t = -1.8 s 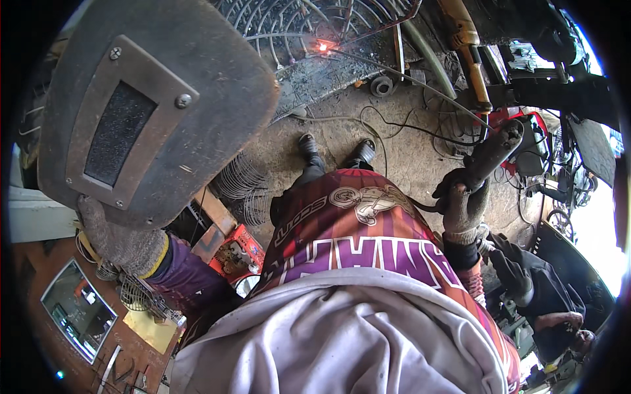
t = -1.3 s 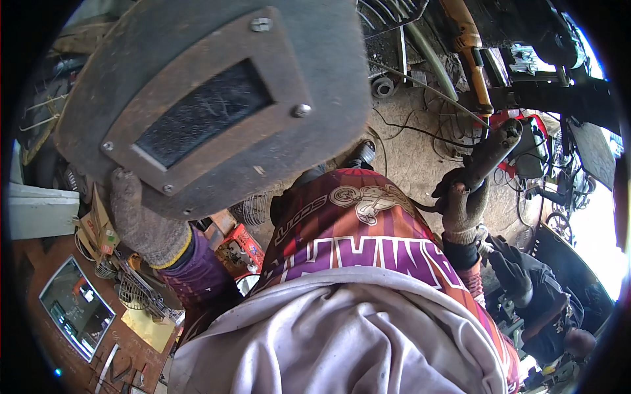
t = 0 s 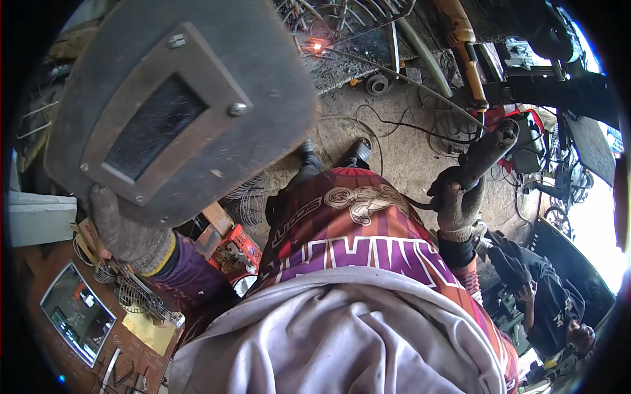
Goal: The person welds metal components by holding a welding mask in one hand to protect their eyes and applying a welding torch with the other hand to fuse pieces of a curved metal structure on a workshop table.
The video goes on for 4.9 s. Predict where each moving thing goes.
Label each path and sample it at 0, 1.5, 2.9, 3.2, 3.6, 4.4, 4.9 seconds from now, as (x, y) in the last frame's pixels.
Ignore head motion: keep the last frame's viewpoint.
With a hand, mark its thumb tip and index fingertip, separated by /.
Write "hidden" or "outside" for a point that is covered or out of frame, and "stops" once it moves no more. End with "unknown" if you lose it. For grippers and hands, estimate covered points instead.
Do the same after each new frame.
handheld welding mask: (179, 108) (140, 110) (226, 101) (120, 131) (118, 134) (129, 144) (146, 150)
welding electrode holder with rod: (487, 154) (487, 153) (497, 151) (500, 154) (496, 153) (468, 137) (466, 129)
left hand: (113, 193)/(104, 168) (79, 200)/(79, 171) (119, 183)/(119, 155) (81, 228)/(73, 210) (81, 231)/(75, 212) (84, 237)/(82, 207) (104, 245)/(98, 220)
right hand: (453, 183)/(461, 157) (455, 184)/(461, 159) (462, 187)/(466, 155) (464, 187)/(468, 154) (461, 186)/(465, 155) (440, 176)/(443, 144) (443, 166)/(440, 140)

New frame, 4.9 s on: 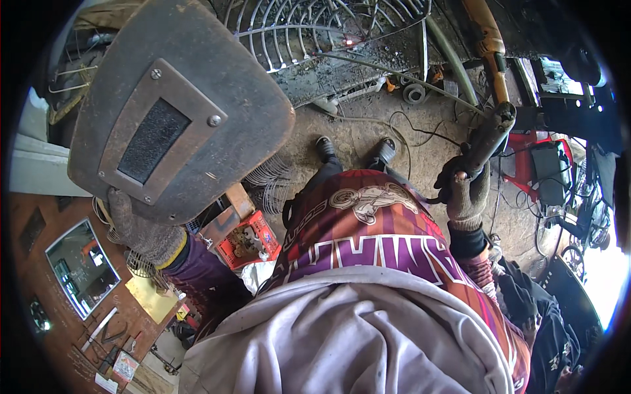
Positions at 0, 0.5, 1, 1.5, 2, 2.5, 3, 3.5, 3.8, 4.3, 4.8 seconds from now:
handheld welding mask: (177, 118) (181, 114) (180, 113) (179, 119) (182, 116) (228, 115) (271, 105) (278, 102) (281, 101) (265, 105) (155, 118)
welding electrode holder with rod: (489, 139) (484, 153) (489, 153) (488, 149) (486, 147) (485, 145) (483, 144) (485, 145) (485, 143) (488, 148) (495, 149)
left hand: (121, 197)/(120, 175) (118, 182)/(120, 159) (126, 184)/(119, 165) (119, 189)/(117, 170) (137, 188)/(122, 172) (137, 186)/(137, 153) (178, 163)/(156, 127) (187, 166)/(177, 137) (198, 167)/(190, 147) (191, 164)/(177, 142) (118, 193)/(100, 188)
right hand: (462, 173)/(463, 149) (450, 185)/(460, 157) (454, 183)/(463, 159) (457, 180)/(461, 156) (455, 180)/(459, 155) (453, 177)/(459, 153) (452, 175)/(463, 149) (454, 174)/(464, 150) (455, 174)/(464, 149) (457, 176)/(467, 148) (461, 179)/(466, 154)

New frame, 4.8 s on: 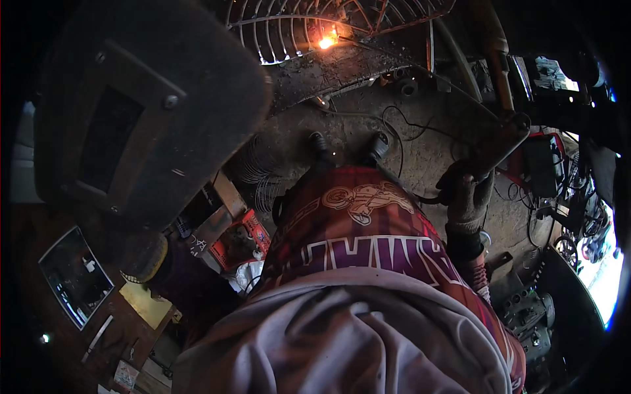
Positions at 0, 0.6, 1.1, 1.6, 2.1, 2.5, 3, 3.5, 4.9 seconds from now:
handheld welding mask: (146, 116) (160, 114) (182, 108) (268, 94) (266, 97) (153, 112) (147, 113) (156, 113) (271, 93)
welding electrode holder with rod: (501, 146) (493, 142) (491, 139) (490, 139) (498, 141) (498, 140) (490, 139) (482, 136) (480, 131)
left hand: (108, 200)/(89, 196) (97, 201)/(101, 171) (106, 202)/(105, 176) (168, 173)/(160, 153) (167, 175)/(162, 142) (96, 202)/(96, 177) (90, 206)/(87, 181) (100, 200)/(93, 181) (185, 174)/(168, 152)
right hand: (469, 176)/(471, 150) (463, 173)/(468, 149) (461, 170)/(465, 149) (458, 170)/(467, 143) (466, 172)/(467, 145) (467, 171)/(469, 145) (461, 170)/(463, 145) (455, 170)/(456, 145) (452, 166)/(456, 141)

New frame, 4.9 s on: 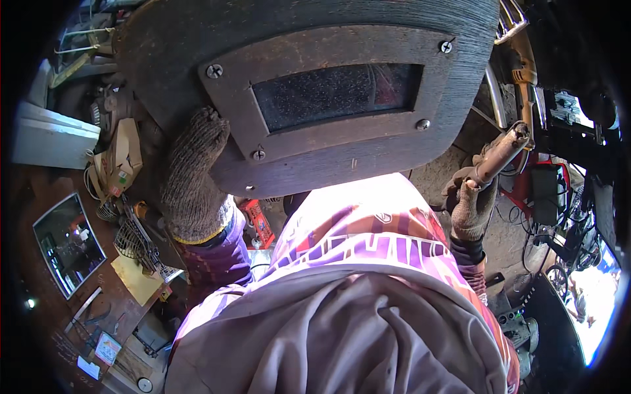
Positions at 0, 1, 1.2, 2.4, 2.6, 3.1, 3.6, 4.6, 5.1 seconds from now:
handheld welding mask: (320, 84) (319, 80) (319, 80) (164, 133) (134, 210) (240, 301) (145, 244) (194, 127) (217, 107)
welding electrode holder with rod: (501, 154) (500, 152) (500, 151) (487, 144) (487, 123) (488, 122) (491, 122) (495, 152) (492, 148)
left hand: (215, 151)/(203, 125) (211, 143)/(202, 118) (203, 141)/(185, 113) (146, 194)/(145, 179) (138, 234)/(141, 201) (205, 309)/(216, 244) (144, 256)/(146, 255) (134, 204)/(134, 181) (138, 187)/(141, 153)
right hand: (471, 183)/(476, 159) (470, 180)/(477, 155) (469, 181)/(476, 155) (468, 166)/(481, 151) (463, 151)/(478, 134) (469, 145)/(479, 126) (473, 152)/(480, 133) (468, 178)/(473, 158) (466, 174)/(472, 155)

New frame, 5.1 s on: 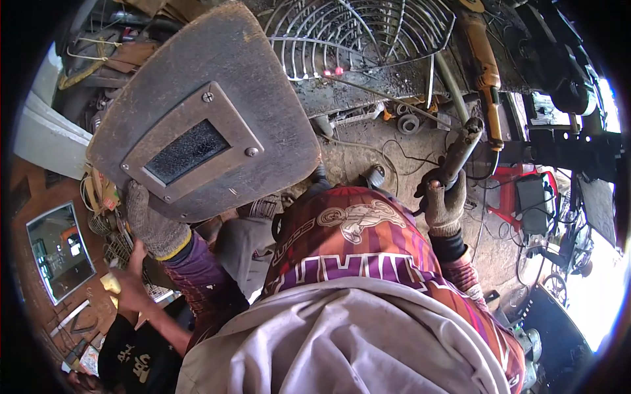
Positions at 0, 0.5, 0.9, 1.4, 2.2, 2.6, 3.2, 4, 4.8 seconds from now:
handheld welding mask: (207, 126) (204, 115) (275, 105) (317, 158) (260, 117) (184, 124) (159, 117) (194, 82) (203, 81)
welding electrode holder with rod: (459, 152) (471, 164) (470, 173) (479, 172) (489, 174) (492, 171) (489, 170) (456, 192) (450, 195)
left hand: (133, 189)/(138, 160) (132, 174)/(132, 148) (178, 145)/(175, 115) (252, 210)/(254, 178) (191, 199)/(202, 160) (152, 201)/(164, 147) (133, 188)/(142, 150) (151, 126)/(136, 113) (128, 136)/(140, 110)
right hand: (434, 179)/(441, 162) (432, 192)/(441, 173) (434, 204)/(446, 178) (450, 201)/(458, 177) (466, 201)/(468, 185) (470, 199)/(473, 182) (466, 198)/(470, 178) (409, 212)/(430, 191) (401, 215)/(422, 202)

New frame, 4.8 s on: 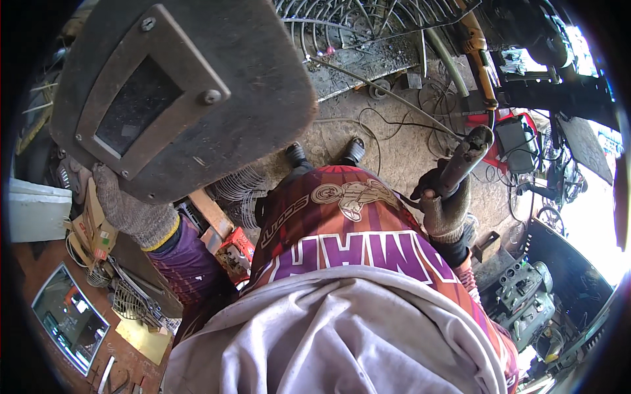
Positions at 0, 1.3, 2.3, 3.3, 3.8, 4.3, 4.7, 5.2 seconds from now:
handheld welding mask: (175, 91) (284, 85) (282, 89) (272, 83) (99, 117) (103, 126) (114, 118) (141, 115)
welding electrode holder with rod: (464, 162) (463, 154) (461, 149) (471, 148) (471, 141) (463, 135) stops
left hand: (103, 181)/(108, 146) (159, 151)/(149, 121) (166, 160)/(151, 109) (143, 165)/(137, 127) (68, 228)/(64, 207) (67, 230)/(72, 207) (94, 214)/(73, 205) (90, 208)/(89, 182)
right hand: (424, 189)/(437, 172) (426, 188)/(437, 160) (423, 183)/(438, 157) (435, 178)/(446, 150) (438, 172)/(444, 147) (437, 167)/(440, 144) (431, 170)/(437, 139) (425, 175)/(435, 150)

